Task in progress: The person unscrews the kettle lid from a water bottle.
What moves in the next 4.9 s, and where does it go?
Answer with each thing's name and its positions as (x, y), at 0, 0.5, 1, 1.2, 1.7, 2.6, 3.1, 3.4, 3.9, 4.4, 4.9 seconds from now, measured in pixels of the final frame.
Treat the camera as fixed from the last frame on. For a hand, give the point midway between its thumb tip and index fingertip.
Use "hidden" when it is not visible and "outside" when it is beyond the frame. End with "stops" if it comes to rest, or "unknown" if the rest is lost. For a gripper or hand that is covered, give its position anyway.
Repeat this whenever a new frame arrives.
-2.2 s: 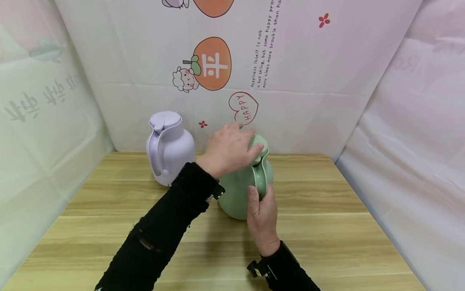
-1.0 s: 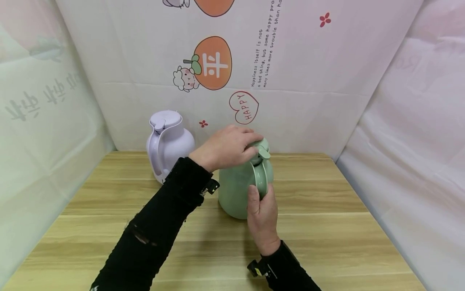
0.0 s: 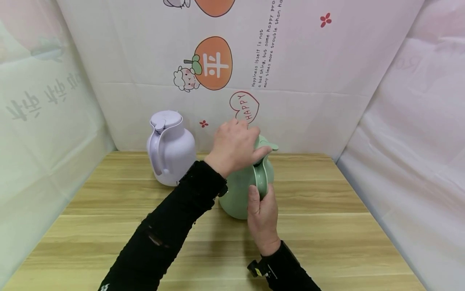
left hand: (264, 146) (266, 146) (265, 147) (264, 148) (262, 150) (257, 152) (257, 149) (266, 141) (263, 145) stops

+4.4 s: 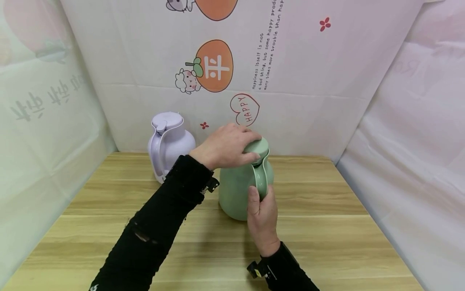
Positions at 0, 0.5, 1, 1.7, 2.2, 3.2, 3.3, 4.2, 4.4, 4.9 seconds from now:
green and white kettle lid: (254, 147) (254, 146) (254, 146) (254, 145) (253, 144) (254, 143) (254, 142) (244, 127) (237, 126) (225, 131)
left hand: (264, 148) (266, 148) (268, 148) (265, 148) (262, 149) (264, 146) (264, 144) (246, 117) (236, 115) (223, 124)

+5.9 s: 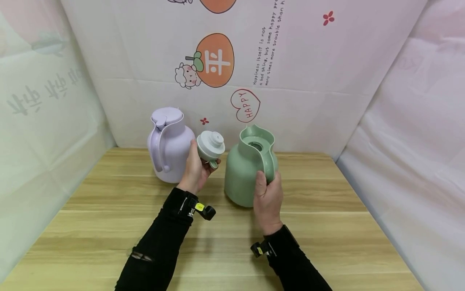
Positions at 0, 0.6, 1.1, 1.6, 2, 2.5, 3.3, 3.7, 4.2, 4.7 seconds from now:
green thermos kettle: (251, 168) (254, 165) (258, 163) (261, 161) (263, 159) (266, 158) stops
green and white kettle lid: (211, 146) (216, 158) (220, 164) (223, 166) (225, 167) (227, 169) stops
left hand: (209, 141) (214, 153) (216, 160) (228, 167) (231, 174) (230, 176) (231, 178) (233, 180) (235, 185) (234, 184)
right hand: (267, 168) (271, 165) (274, 162) (277, 161) (279, 158) (282, 158) (284, 155) stops

